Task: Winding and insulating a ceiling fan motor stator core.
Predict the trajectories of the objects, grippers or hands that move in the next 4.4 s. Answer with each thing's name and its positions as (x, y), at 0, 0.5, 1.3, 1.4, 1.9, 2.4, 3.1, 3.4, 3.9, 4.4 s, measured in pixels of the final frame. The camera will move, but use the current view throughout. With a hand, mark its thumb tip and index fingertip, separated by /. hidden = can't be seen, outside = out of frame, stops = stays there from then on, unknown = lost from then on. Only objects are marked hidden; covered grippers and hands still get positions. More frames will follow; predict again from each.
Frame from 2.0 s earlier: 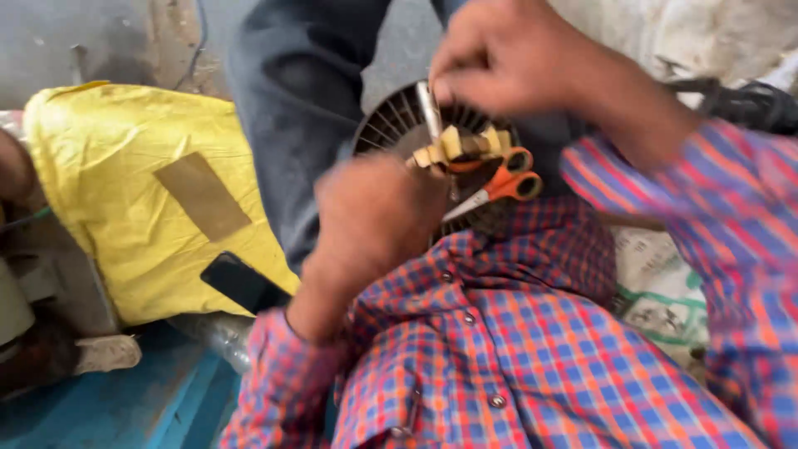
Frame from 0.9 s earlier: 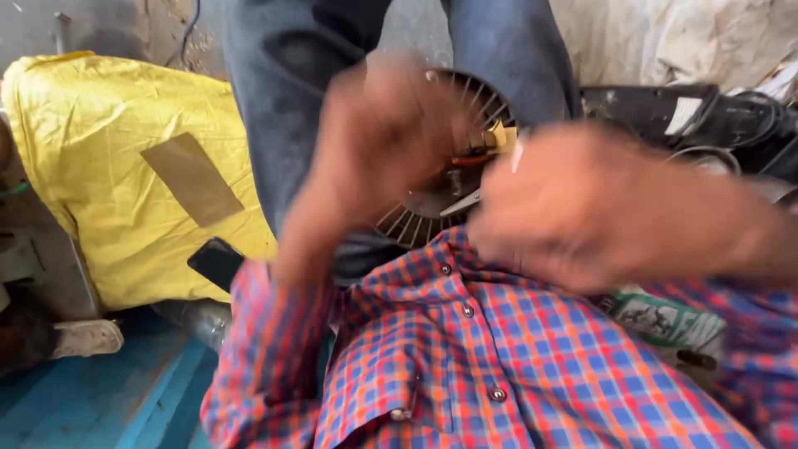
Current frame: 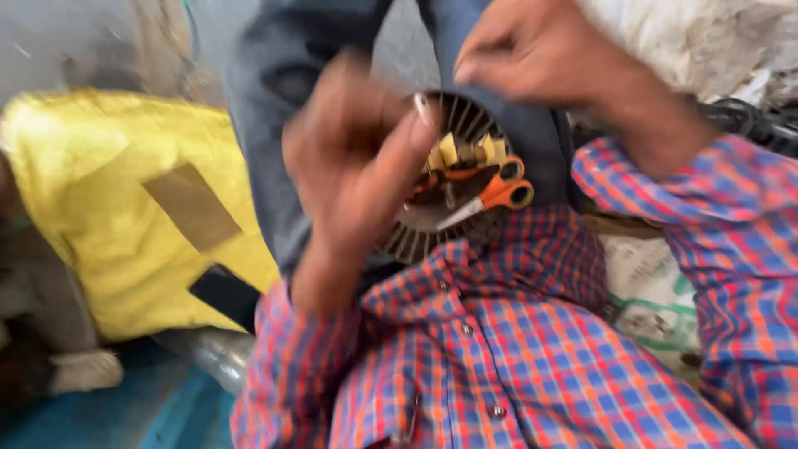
fan motor stator core with shaft: (461, 157) (461, 157) (461, 157) (461, 157) (461, 157) (441, 178) (431, 182) (434, 182) (446, 155) (444, 175)
left hand: (454, 117)/(425, 123) (453, 216)/(455, 208) (481, 79)/(454, 70) (462, 137)/(455, 120) (395, 172)/(390, 167) (422, 183)/(389, 124) (415, 155)/(416, 127) (424, 153)/(426, 139) (385, 177)/(363, 153) (403, 168)/(389, 151)
right hand: (469, 76)/(473, 74) (456, 113)/(457, 111) (486, 74)/(487, 73) (520, 143)/(519, 134) (454, 76)/(458, 72) (545, 97)/(449, 109) (466, 132)/(432, 136) (473, 132)/(437, 133) (513, 121)/(451, 110) (508, 141)/(453, 136)

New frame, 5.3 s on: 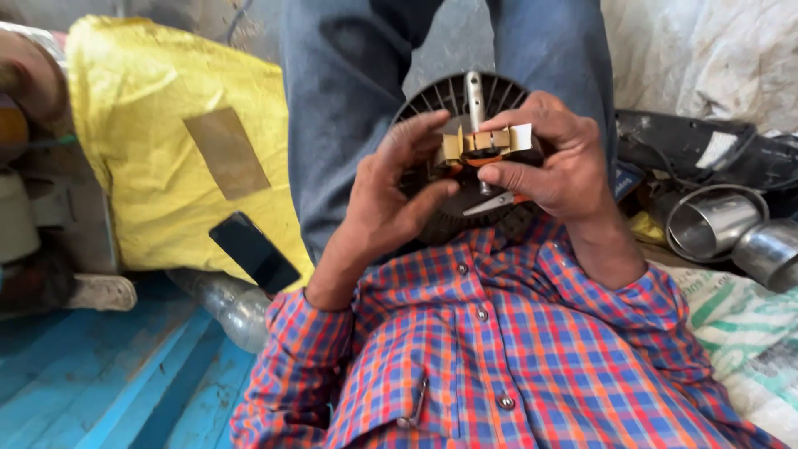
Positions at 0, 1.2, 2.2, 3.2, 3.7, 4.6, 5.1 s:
fan motor stator core with shaft: (486, 147) (446, 134) stops
orange-handled scissors: hidden (507, 187) (488, 260) (470, 250) (474, 243) (492, 268) (484, 270)
brown insulation paper sheet: (227, 152) (244, 158) (489, 167) (480, 180) (491, 185) (514, 203) (507, 224)
left hand: (453, 187)/(441, 112) (229, 137)/(223, 100) (446, 167)/(436, 151) (443, 171)/(436, 158) (451, 171)/(443, 157) (472, 214)/(467, 162) (471, 207)/(472, 186)
right hand: (484, 175)/(492, 136) (548, 202)/(533, 183) (510, 301)/(480, 217) (484, 281)/(468, 214) (484, 268)/(468, 214) (490, 274)/(483, 202) (484, 284)/(477, 213)

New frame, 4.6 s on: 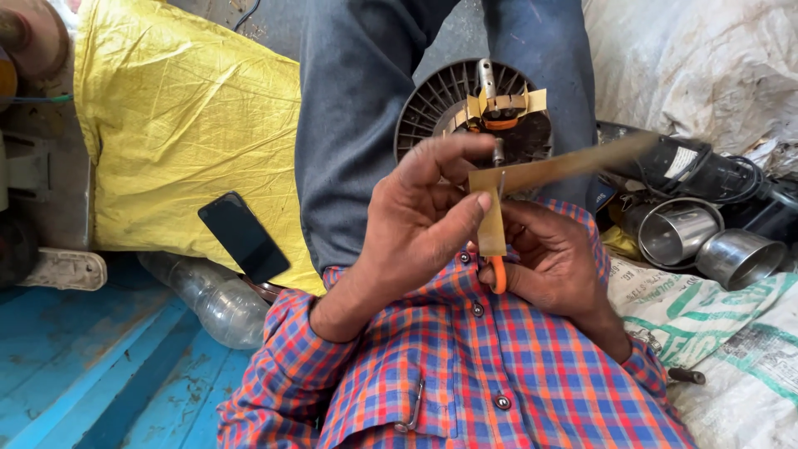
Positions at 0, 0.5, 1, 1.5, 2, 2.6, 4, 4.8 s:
orange-handled scissors: (497, 256) (491, 257) (483, 268) (479, 264) (483, 240) stops
brown insulation paper sheet: (561, 166) (555, 186) (530, 185) (499, 129) (511, 146) (510, 144) (502, 167) (510, 173)
left hand: (486, 200)/(486, 149) (484, 194)/(487, 174) (497, 217)/(484, 188) (429, 149)/(436, 139) (460, 161)/(459, 139) (462, 159)/(455, 145) (457, 163)/(455, 134) (471, 177)/(464, 159)
right hand: (487, 267)/(484, 199) (480, 277)/(478, 208) (479, 277)/(471, 230) (483, 299)/(460, 234) (491, 277)/(469, 212) (487, 278)/(469, 214) (483, 270)/(475, 218) (478, 265)/(470, 206)

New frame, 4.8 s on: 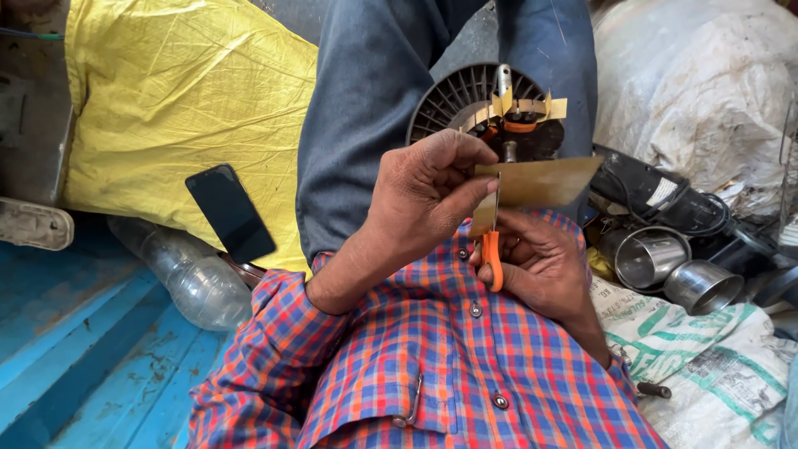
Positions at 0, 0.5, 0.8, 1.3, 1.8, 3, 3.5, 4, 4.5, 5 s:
fan motor stator core with shaft: (514, 122) (514, 122) (514, 122) (514, 122) (514, 122) (526, 135) (525, 135) (521, 129) (561, 125) (682, 129)
orange-handled scissors: (491, 247) (488, 248) (481, 250) (472, 247) (476, 190) (500, 202) stops
brown insulation paper sheet: (539, 182) (536, 194) (520, 185) (480, 153) (258, 139) (271, 141) stops
narrow insulation paper strip: hidden hidden hidden hidden hidden (522, 170) (489, 176) (466, 201) hidden hidden
left hand: (495, 181)/(491, 162) (489, 203)/(487, 188) (498, 217)/(485, 182) (416, 135)/(418, 139) (233, 128)/(222, 131) (493, 156)/(490, 123) (461, 164)/(459, 139) (444, 199)/(456, 180) (542, 155)/(581, 78) (665, 173)/(753, 122)
right hand: (483, 271)/(482, 211) (481, 269)/(482, 213) (476, 261)/(475, 214) (489, 261)/(470, 210) (500, 192)/(499, 191) (558, 162)/(572, 133) (552, 154)/(567, 129) (555, 152)/(570, 134) (563, 154)/(579, 131) (734, 93)/(627, 56)

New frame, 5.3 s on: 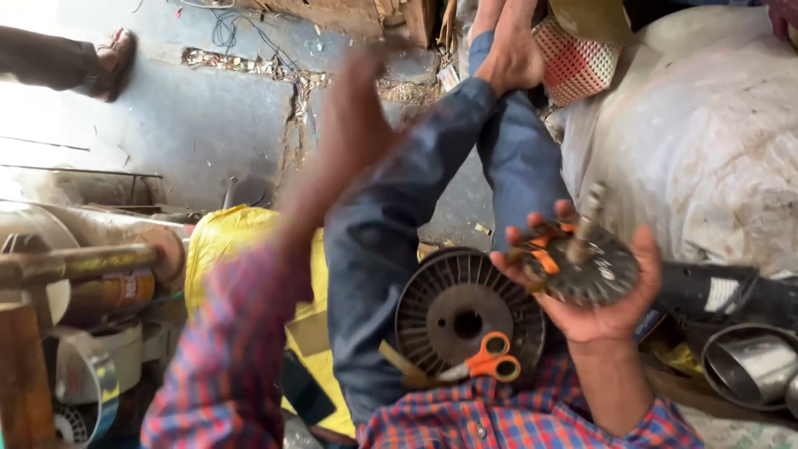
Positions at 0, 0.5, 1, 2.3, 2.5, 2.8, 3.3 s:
fan motor stator core with shaft: (577, 259) (590, 230) (604, 261) (541, 368) (539, 362) (537, 362) (534, 372)
grey metal block: hidden hidden (391, 186) outside outside outside outside
left hand: (537, 20)/outside (493, 60)/(495, 37) (390, 214)/(388, 186) outside outside outside outside
right hand: (650, 227)/(560, 209) (663, 207)/(573, 184) (693, 239)/(612, 218) (609, 367)/(554, 348) (603, 361)/(551, 340) (606, 373)/(553, 344) (594, 375)/(548, 341)

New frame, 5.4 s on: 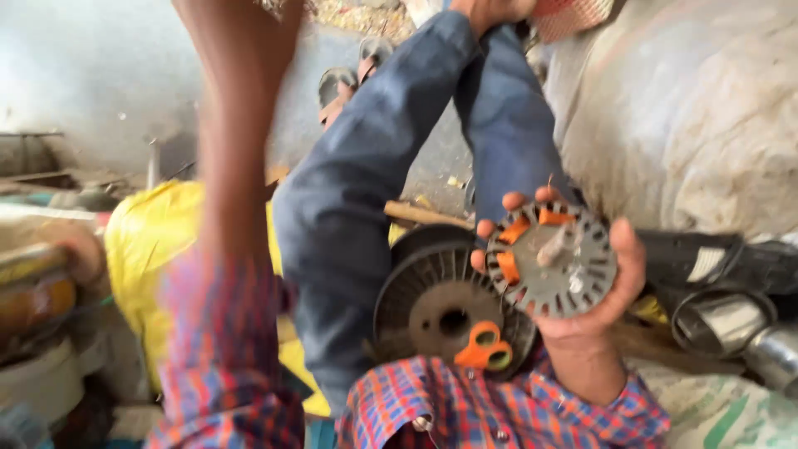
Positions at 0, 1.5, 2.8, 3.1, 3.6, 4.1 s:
fan motor stator core with shaft: (551, 259) (470, 318) (436, 337) stops
right hand: (626, 219)/(540, 200) (493, 328)/(494, 306) (452, 378)/(459, 333) (475, 415)/(487, 379) (487, 386)/(484, 374) (468, 420)/(469, 393)

